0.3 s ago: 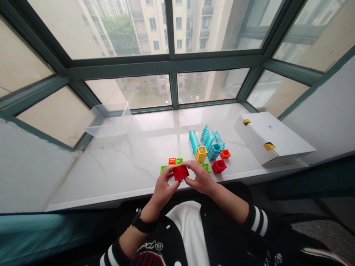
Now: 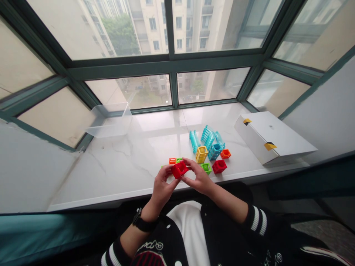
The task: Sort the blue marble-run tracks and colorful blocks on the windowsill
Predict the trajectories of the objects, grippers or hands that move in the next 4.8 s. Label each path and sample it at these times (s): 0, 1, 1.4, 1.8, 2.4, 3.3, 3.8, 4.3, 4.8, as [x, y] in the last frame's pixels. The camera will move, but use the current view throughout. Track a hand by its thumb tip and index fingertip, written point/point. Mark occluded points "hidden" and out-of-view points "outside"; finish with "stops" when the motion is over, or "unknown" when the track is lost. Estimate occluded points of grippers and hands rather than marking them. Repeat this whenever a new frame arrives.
red cube block: [179, 169] [228, 159] [225, 159] [225, 160] [225, 161] [225, 161] [224, 161] [221, 163] [221, 163]
left hand: [182, 177]/[175, 166] [226, 180]/[221, 165] [228, 182]/[222, 167] [226, 184]/[223, 167] [224, 186]/[223, 167] [186, 166]/[188, 157] [159, 172]/[159, 166] [164, 174]/[165, 165] [163, 174]/[166, 166]
right hand: [182, 179]/[182, 159] [223, 165]/[228, 153] [219, 166]/[223, 155] [219, 166]/[223, 155] [219, 167]/[223, 156] [219, 167]/[223, 156] [219, 167]/[226, 154] [210, 165]/[205, 157] [174, 181]/[170, 167]

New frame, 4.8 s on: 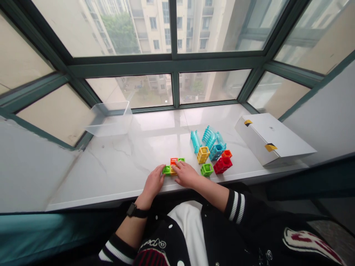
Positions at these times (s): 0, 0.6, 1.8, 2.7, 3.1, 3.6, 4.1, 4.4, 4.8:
green cube block: [167, 171] [163, 172] [185, 164] [196, 166] [208, 166] [214, 162] [208, 167] stops
left hand: [164, 174]/[167, 166] [162, 175]/[160, 166] [189, 170]/[182, 154] [193, 175]/[190, 161] [204, 176]/[201, 159] [207, 178]/[202, 165] [206, 176]/[204, 167] stops
right hand: [176, 181]/[172, 166] [177, 182]/[172, 166] [190, 170]/[186, 158] [200, 169]/[195, 157] [213, 171]/[207, 159] [218, 166]/[213, 157] [213, 168]/[207, 161] stops

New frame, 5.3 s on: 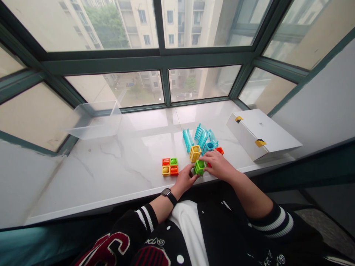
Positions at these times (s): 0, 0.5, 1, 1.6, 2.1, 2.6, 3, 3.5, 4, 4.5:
yellow cube block: [166, 171] [166, 171] [166, 171] [166, 171] [165, 174] [164, 176] [165, 178] [154, 177] [162, 172] [168, 169]
left hand: [200, 175]/[197, 166] [188, 175]/[186, 160] [168, 171]/[166, 162] [166, 175]/[168, 160] [163, 178]/[168, 164] [165, 178]/[168, 176] [164, 179]/[167, 180] [152, 175]/[153, 175] [161, 169]/[161, 172] [168, 173]/[165, 168]
right hand: [205, 167]/[198, 161] [204, 167]/[198, 161] [204, 167]/[198, 161] [201, 167]/[197, 160] [176, 179]/[170, 174] [174, 185]/[166, 173] [173, 185]/[165, 173] [173, 185]/[165, 173] [167, 178]/[165, 169] [173, 173]/[171, 163]

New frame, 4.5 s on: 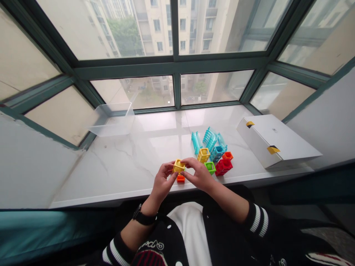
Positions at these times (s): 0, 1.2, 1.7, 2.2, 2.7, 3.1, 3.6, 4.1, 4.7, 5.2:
yellow cube block: [179, 167] [225, 145] [219, 142] [211, 142] [206, 146] stops
left hand: [177, 172]/[174, 167] [198, 159]/[196, 151] [200, 163]/[200, 153] [200, 163]/[200, 157] stops
right hand: [181, 173]/[180, 163] [227, 152]/[224, 141] [224, 150]/[220, 139] [215, 148]/[210, 138] [211, 151]/[204, 142] [210, 151]/[203, 144] [210, 151]/[203, 144] [210, 151]/[203, 144] [210, 153]/[203, 144] [210, 155]/[203, 144]

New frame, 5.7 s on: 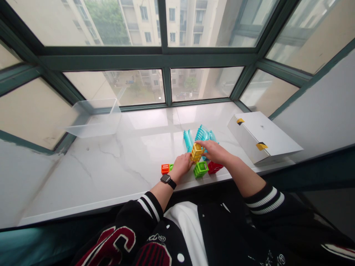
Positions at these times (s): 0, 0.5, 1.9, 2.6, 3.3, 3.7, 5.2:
orange cube block: [165, 169] [165, 169] [165, 169] [164, 170] [160, 171] [156, 169] [235, 141]
left hand: [193, 162]/[192, 156] [194, 162]/[193, 153] [162, 173]/[163, 165] [164, 174]/[164, 165] [160, 173]/[158, 165] [150, 168]/[153, 166] [163, 166]/[161, 159]
right hand: [202, 154]/[195, 144] [202, 153]/[195, 143] [203, 153]/[194, 142] [191, 160]/[184, 151] [172, 182]/[166, 168] [165, 182]/[162, 161] [228, 150]/[239, 132]

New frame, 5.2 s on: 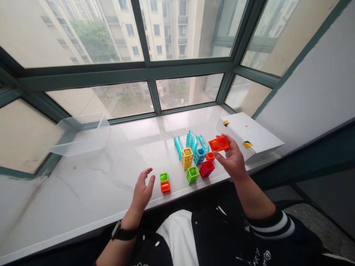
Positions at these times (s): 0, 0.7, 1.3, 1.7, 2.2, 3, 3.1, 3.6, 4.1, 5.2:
orange cube block: [219, 144] [215, 152] [212, 153] stops
left hand: [154, 177]/[152, 170] [155, 178]/[157, 175] stops
right hand: [213, 153]/[222, 135] [212, 157]/[215, 147] [209, 159]/[212, 149] [209, 158]/[211, 152] [208, 159]/[211, 152] [207, 159]/[210, 154] [207, 159]/[210, 154] [208, 161]/[212, 151] [214, 149]/[213, 142] [204, 150]/[202, 146]

